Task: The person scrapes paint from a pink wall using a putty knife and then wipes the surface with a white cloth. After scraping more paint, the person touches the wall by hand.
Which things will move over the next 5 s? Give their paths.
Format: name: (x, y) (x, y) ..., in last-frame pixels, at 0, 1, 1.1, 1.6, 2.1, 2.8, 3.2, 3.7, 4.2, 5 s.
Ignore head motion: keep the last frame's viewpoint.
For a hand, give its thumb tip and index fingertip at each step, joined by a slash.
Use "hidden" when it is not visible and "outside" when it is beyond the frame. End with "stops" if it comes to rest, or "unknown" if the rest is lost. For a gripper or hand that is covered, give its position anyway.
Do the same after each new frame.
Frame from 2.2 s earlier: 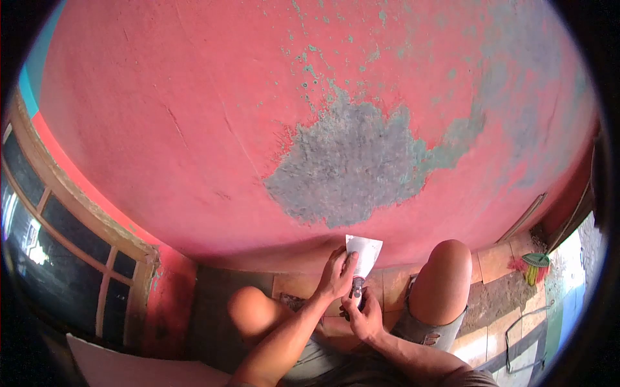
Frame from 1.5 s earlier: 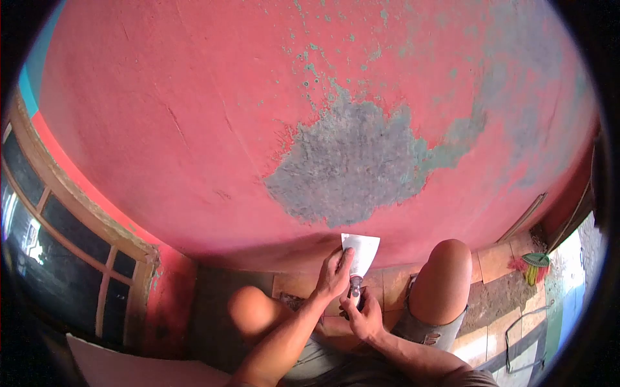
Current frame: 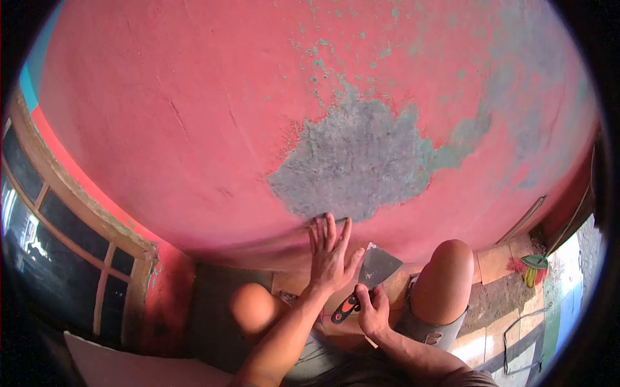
metal putty knife with black and orange handle: (366, 281) (362, 284) (359, 284) (357, 256) (345, 256) stops
left hand: (361, 250)/(347, 218) (367, 260)/(362, 270) (365, 258)/(363, 269) (345, 231)/(353, 237) (335, 232)/(343, 236) (333, 229)/(340, 235) (334, 228)/(341, 234) (333, 227)/(340, 234) (333, 232)/(339, 243) (335, 233)/(340, 240)
right hand: (361, 287)/(359, 288) (355, 289)/(355, 290) (349, 295)/(351, 295) (370, 225)/(356, 231) (349, 233)/(344, 235) (345, 229)/(344, 231) (346, 230)/(346, 232) (344, 225)/(345, 227) (346, 229)/(345, 233) (345, 232)/(346, 235)

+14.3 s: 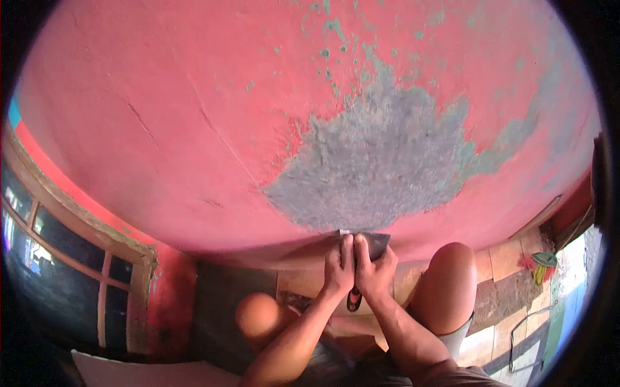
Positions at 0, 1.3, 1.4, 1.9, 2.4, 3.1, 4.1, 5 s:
left hand: (348, 241)/(355, 250) (355, 239)/(362, 244) (356, 234)/(366, 239) (347, 240)/(355, 246) (344, 239)/(352, 246) (342, 236)/(352, 245) (339, 249)/(351, 250) (337, 244)/(347, 250)
right hand: (361, 242)/(360, 244) (368, 237)/(366, 242) (370, 232)/(367, 238) (359, 239)/(358, 245) (355, 241)/(355, 243) (358, 237)/(356, 240) (354, 243)/(353, 248) (345, 240)/(344, 242)

